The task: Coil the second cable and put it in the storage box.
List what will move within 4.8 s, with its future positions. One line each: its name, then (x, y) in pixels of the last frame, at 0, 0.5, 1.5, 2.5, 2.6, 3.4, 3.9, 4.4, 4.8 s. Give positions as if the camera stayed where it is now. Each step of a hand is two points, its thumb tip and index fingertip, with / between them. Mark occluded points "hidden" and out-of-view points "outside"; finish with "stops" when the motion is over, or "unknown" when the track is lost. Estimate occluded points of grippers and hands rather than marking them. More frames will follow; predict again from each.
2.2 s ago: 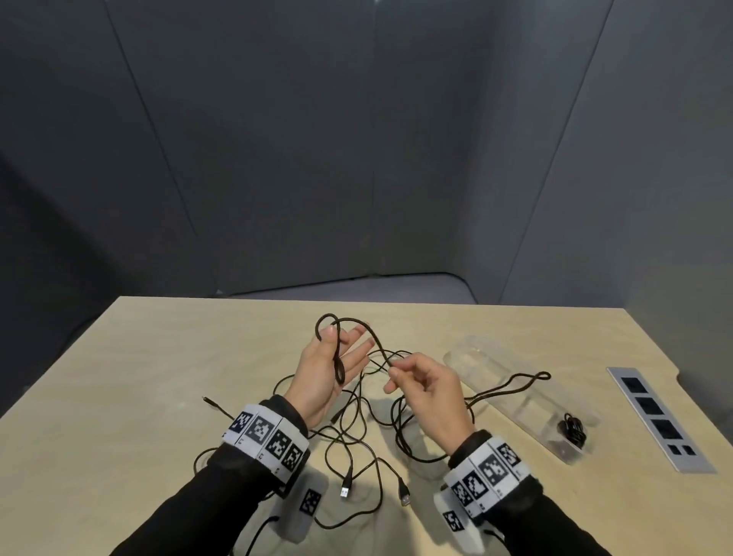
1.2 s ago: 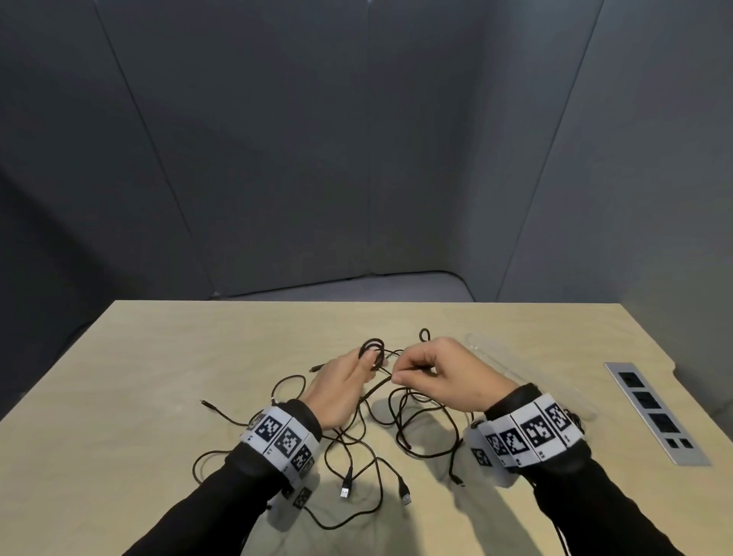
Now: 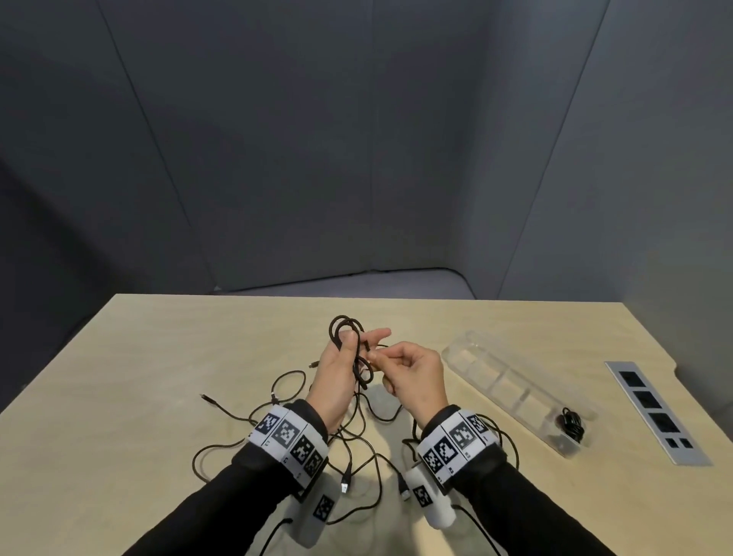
thick black USB cable: (355, 347) (359, 372) (325, 345) (376, 363) (356, 351) (353, 370) (361, 368) (340, 357) (329, 350)
left hand: (354, 329)/(381, 337) (355, 336)/(364, 356) (312, 308)/(326, 325) (387, 368)/(392, 392) (364, 333)/(385, 361) (348, 345)/(347, 379) (370, 368)/(360, 387) (334, 328)/(351, 346) (325, 328)/(335, 339)
right hand: (370, 351)/(374, 358) (401, 360)/(391, 373) (373, 399)/(359, 387) (401, 350)/(414, 357) (407, 352)/(420, 371) (394, 361)/(388, 366) (421, 344)/(421, 348) (391, 376)/(379, 364) (369, 394)/(356, 378)

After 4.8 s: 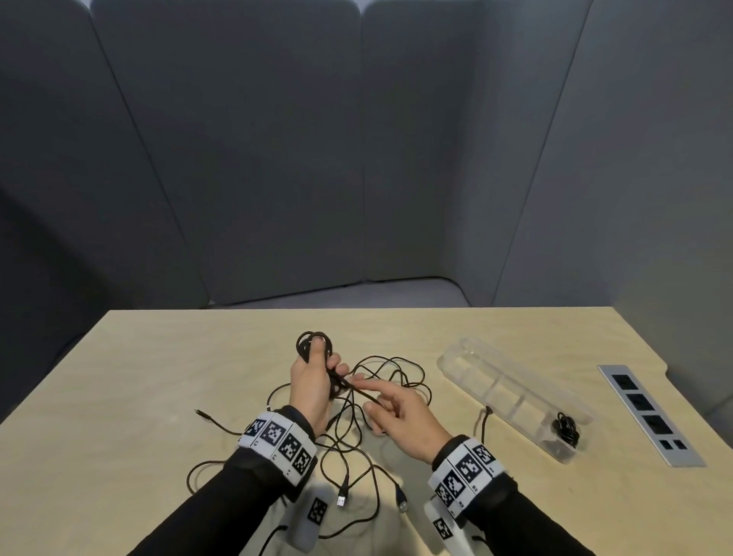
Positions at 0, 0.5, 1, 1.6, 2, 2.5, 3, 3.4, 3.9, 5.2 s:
thick black USB cable: (323, 361) (371, 388) (353, 372) (362, 381) (400, 433) (379, 404) (354, 374) (398, 420) (370, 398) (381, 409)
left hand: (319, 339)/(328, 349) (363, 376)/(363, 400) (353, 354)/(363, 372) (359, 375)/(355, 384) (406, 446)/(396, 447) (405, 386)/(400, 407) (374, 367)/(344, 364) (381, 378)/(399, 429) (343, 369)/(356, 414) (369, 374)/(357, 398)
right hand: (364, 404)/(350, 388) (382, 369)/(372, 369) (397, 365)/(387, 366) (370, 414)/(375, 418) (393, 427)/(395, 409) (419, 389)/(413, 382) (393, 418)/(388, 422) (382, 400)/(386, 395) (376, 421)/(363, 434) (390, 357)/(385, 357)

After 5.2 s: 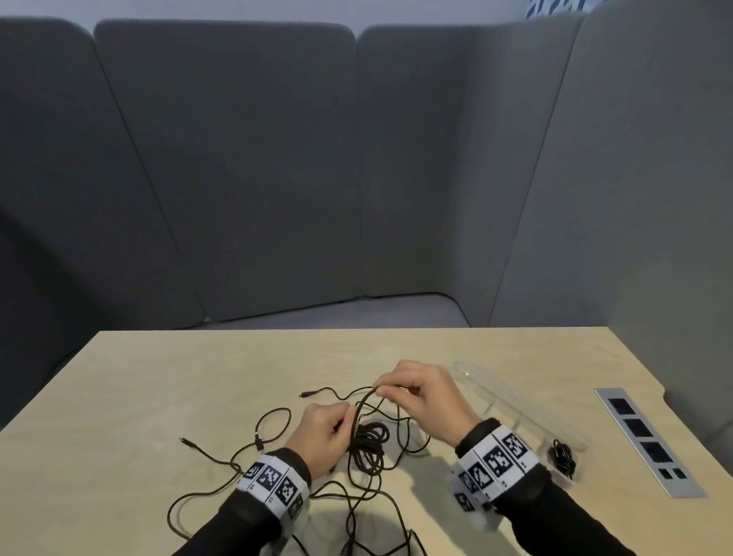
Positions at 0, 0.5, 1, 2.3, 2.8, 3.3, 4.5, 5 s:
thick black USB cable: (368, 443) (352, 396) (356, 417) (378, 377) (394, 392) (529, 413) (522, 420) (502, 454)
clear plastic storage box: (513, 418) (513, 418) (513, 418) (513, 418) (513, 418) (513, 418) (500, 410) (473, 450)
left hand: (356, 405)/(343, 429) (337, 369)/(330, 402) (344, 391)/(343, 419) (363, 381)/(366, 389) (390, 411)/(393, 403) (306, 480)/(315, 466) (272, 498)/(274, 480) (331, 486)/(336, 463)
right hand: (376, 388)/(371, 387) (362, 439)/(365, 443) (372, 403)/(363, 408) (392, 383)/(379, 378) (395, 393)/(389, 407) (541, 393)/(556, 422) (541, 428)/(549, 435) (518, 457)/(515, 450)

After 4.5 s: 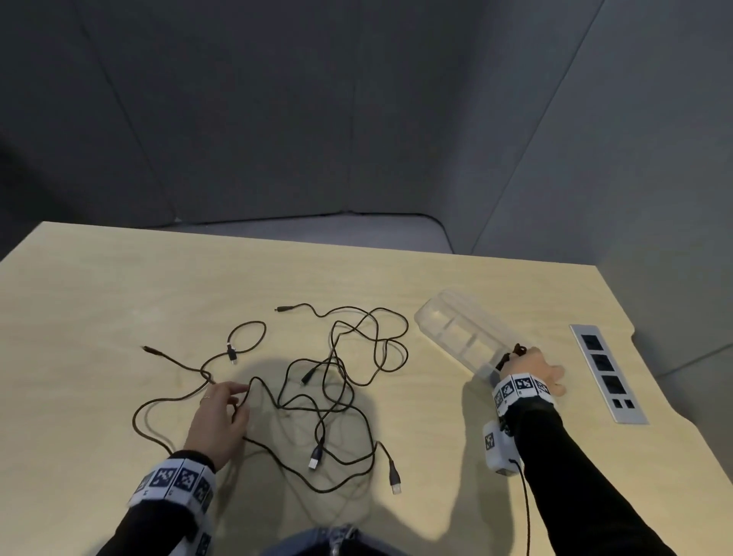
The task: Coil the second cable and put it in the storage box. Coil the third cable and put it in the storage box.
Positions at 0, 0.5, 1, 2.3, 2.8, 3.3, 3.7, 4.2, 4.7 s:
thick black USB cable: (511, 357) (486, 389) (450, 427) (434, 390) (436, 417) (442, 422) (490, 427) stops
thin black USB cable: (349, 373) (349, 373) (349, 373) (349, 373) (349, 373) (349, 373) (349, 373) (316, 389) (330, 396)
clear plastic storage box: (481, 340) (448, 375) (417, 409) (409, 388) (416, 406) (404, 404) (440, 390) (470, 397) (470, 397)
left hand: (245, 406)/(247, 390) (306, 401)/(311, 380) (362, 448)/(383, 415) (356, 457)/(373, 452) (361, 443)/(383, 428) (357, 435)/(374, 417) (300, 445)/(315, 432) (306, 427)/(318, 421) (334, 445)/(354, 399)
right hand: (517, 359)/(522, 365) (490, 384)/(488, 377) (451, 404)/(445, 404) (450, 389)/(449, 387) (454, 400)/(456, 399) (453, 377)/(458, 362) (447, 412)/(449, 400) (353, 485)/(354, 475) (362, 389)/(353, 404)

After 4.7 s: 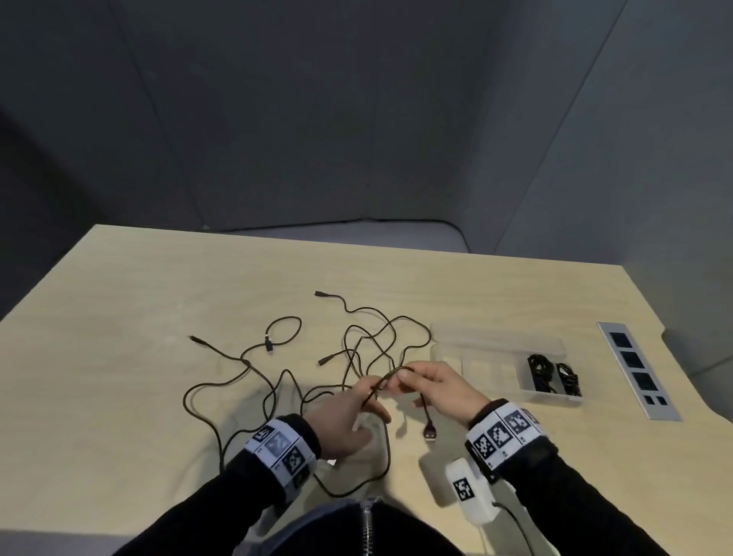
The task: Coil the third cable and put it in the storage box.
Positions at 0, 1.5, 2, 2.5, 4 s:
thin black USB cable: (378, 367) (402, 335) (436, 338) (417, 352) (408, 379)
left hand: (371, 426)/(388, 384) (376, 341)/(369, 352) (323, 348)/(319, 363) (401, 339)/(402, 346) (375, 326)/(378, 328)
right hand: (398, 373)/(389, 386) (448, 324)/(449, 345) outside/(710, 298) (415, 354)/(407, 328) (416, 357)/(405, 345)

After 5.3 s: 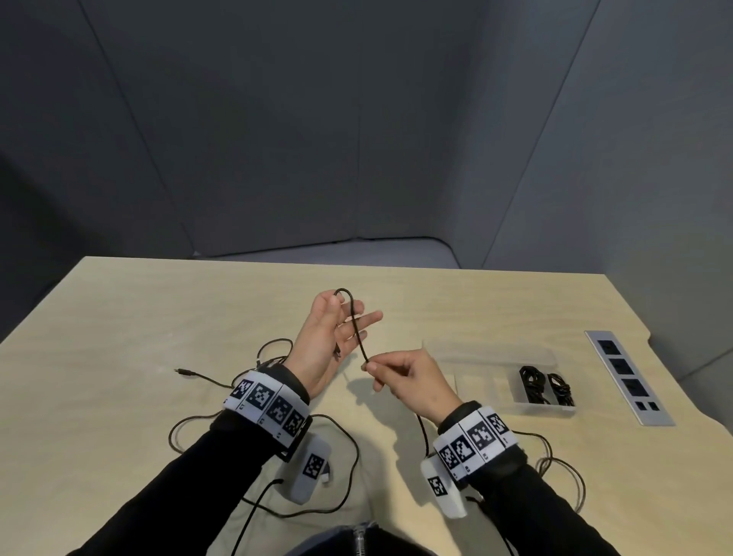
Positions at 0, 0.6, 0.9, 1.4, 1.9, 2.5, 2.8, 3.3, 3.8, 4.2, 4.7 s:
thin black USB cable: (361, 344) (376, 356) (403, 344) (377, 314) (342, 355) (342, 358) (346, 352) (368, 360) (352, 366) (384, 350) (362, 331)
left hand: (336, 293)/(348, 300) (379, 321)/(388, 352) (404, 357)/(408, 383) (358, 293)/(383, 305) (321, 281)/(343, 283) (320, 283)/(342, 297) (327, 293)/(364, 312) (366, 313)/(384, 357) (356, 297)/(358, 322) (386, 329)/(377, 370) (356, 307)/(382, 322)
right hand: (367, 361)/(362, 366) (382, 349)/(378, 364) (421, 316)/(423, 326) (410, 341)/(406, 341) (385, 370)/(377, 387) (377, 370)/(369, 386) (377, 326)/(372, 316) (372, 333)/(372, 334) (374, 391)/(370, 410) (390, 338)/(387, 341) (405, 345)/(398, 338)

